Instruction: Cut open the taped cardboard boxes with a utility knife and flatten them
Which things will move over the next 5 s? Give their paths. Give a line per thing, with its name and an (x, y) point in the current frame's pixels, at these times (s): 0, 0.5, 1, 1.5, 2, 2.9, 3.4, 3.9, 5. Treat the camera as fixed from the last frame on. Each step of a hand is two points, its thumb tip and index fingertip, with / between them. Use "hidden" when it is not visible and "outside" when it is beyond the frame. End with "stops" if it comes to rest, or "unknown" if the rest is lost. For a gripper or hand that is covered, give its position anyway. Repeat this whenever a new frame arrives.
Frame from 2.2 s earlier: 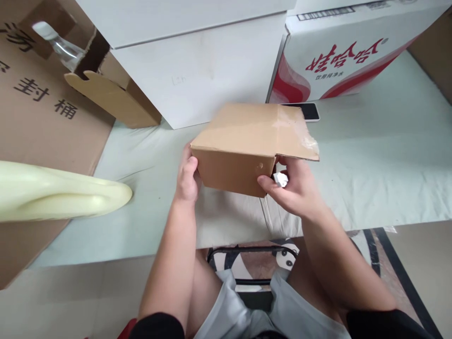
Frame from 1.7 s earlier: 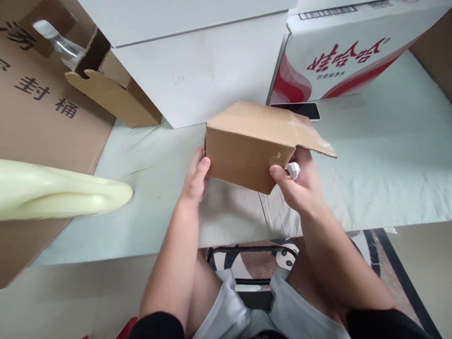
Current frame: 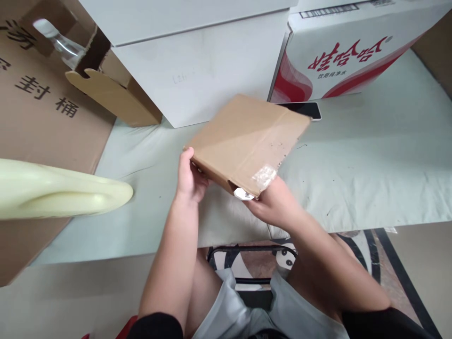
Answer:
small brown cardboard box: (245, 144) (225, 119) (243, 112) (248, 131) (277, 170) stops
white utility knife: (244, 194) (271, 171) (275, 162) (331, 158) (361, 172) (366, 175) (355, 147) (347, 155) (373, 134)
left hand: (190, 144)/(202, 147) (170, 146)/(194, 140) (195, 168)/(189, 142) (233, 183)/(209, 148) (239, 210)/(244, 175) (244, 184)/(247, 178) (244, 183)/(247, 178) (244, 184)/(247, 179) (241, 180)/(247, 177)
right hand: (241, 192)/(236, 188) (250, 170)/(264, 164) (256, 172)/(257, 161) (303, 143)/(304, 136) outside/(336, 164) (306, 149)/(286, 173) (281, 166)/(279, 173) (279, 169)/(275, 176) (297, 159)/(299, 170)

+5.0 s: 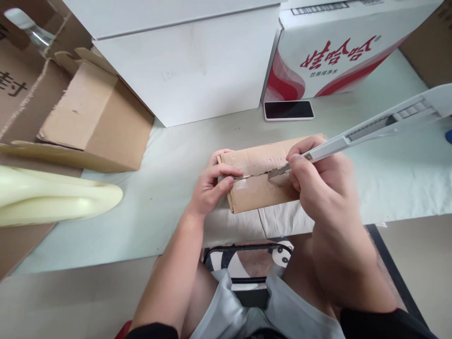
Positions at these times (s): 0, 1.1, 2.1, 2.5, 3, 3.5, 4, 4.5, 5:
white utility knife: (364, 133) (361, 145) (359, 187) (360, 190) (357, 197) (348, 210) (351, 203) (351, 205) (350, 208)
right hand: (290, 158)/(292, 170) (285, 161)/(287, 174) (281, 165)/(287, 180) (280, 167)/(287, 181) (279, 170)/(285, 181) (274, 176)/(281, 185) stops

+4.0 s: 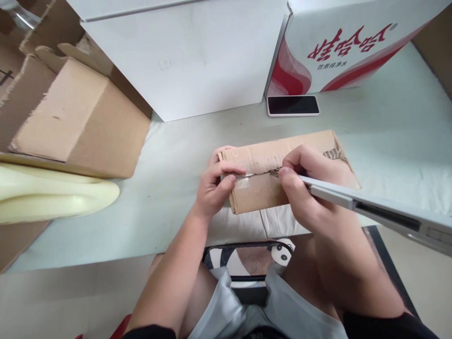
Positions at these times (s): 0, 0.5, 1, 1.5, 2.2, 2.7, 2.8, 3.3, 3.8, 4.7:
white utility knife: (367, 207) (368, 210) (367, 214) (361, 223) (361, 224) (366, 225) (365, 224) (365, 222) (366, 213) (356, 200)
right hand: (282, 173)/(290, 183) (282, 172)/(291, 184) (282, 174)/(289, 184) (279, 177)/(288, 187) (280, 177)/(288, 187) (279, 177)/(288, 187) (279, 177)/(288, 187) (279, 176)/(288, 186) (282, 174)/(290, 184) (254, 185)/(270, 189)

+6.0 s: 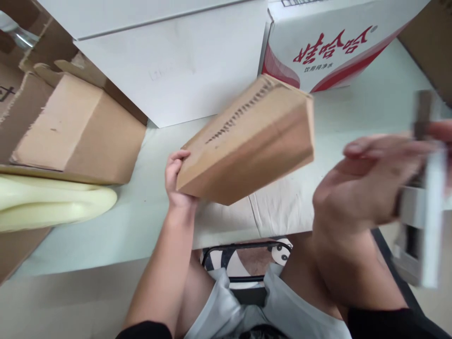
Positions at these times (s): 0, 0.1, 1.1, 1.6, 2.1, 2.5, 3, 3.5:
small brown cardboard box: (247, 141) (243, 140) (213, 132) (225, 129) (226, 128) stops
white utility knife: (333, 184) (334, 183) (261, 175) (256, 171) (259, 171) stops

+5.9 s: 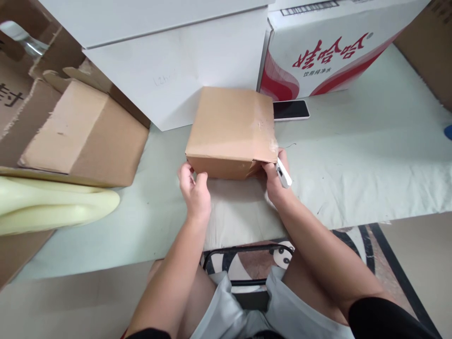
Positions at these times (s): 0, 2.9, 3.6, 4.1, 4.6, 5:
small brown cardboard box: (232, 132) (238, 133) (230, 155) (228, 160) (226, 168) (226, 170)
white utility knife: (282, 172) (290, 178) (309, 179) (314, 176) stops
left hand: (202, 174)/(197, 168) (196, 173)/(196, 173) (190, 168)/(185, 160) (186, 162)/(181, 153) (177, 161)/(176, 160) (177, 160)/(178, 163)
right hand: (261, 160)/(269, 158) (268, 158)/(271, 157) (280, 158)/(278, 164) (281, 158)/(280, 163) (278, 160)/(281, 163) (282, 160)/(287, 162)

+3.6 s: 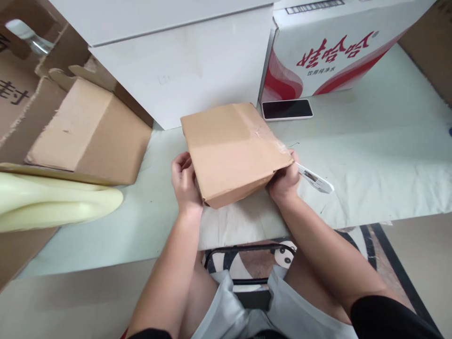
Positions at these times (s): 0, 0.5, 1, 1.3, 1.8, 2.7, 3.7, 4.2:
small brown cardboard box: (233, 153) (231, 158) (229, 166) (230, 169) (217, 159) (228, 145) (215, 134) (200, 138)
white utility knife: (313, 178) (318, 174) (316, 173) (318, 176) (304, 172) (293, 173) (304, 173) (265, 207)
left hand: (194, 166)/(189, 158) (190, 160)/(185, 151) (181, 158)/(179, 158) (180, 158)/(182, 161) (164, 160)/(165, 164) (183, 173)/(167, 164) (191, 163)/(173, 154) (182, 165)/(165, 163)
right hand: (284, 157)/(282, 162) (284, 156)/(283, 162) (282, 158)/(285, 161) (286, 159)/(290, 161) (285, 151)/(292, 155) (275, 156)/(284, 155) (292, 149)/(302, 153) (239, 193)/(246, 187)

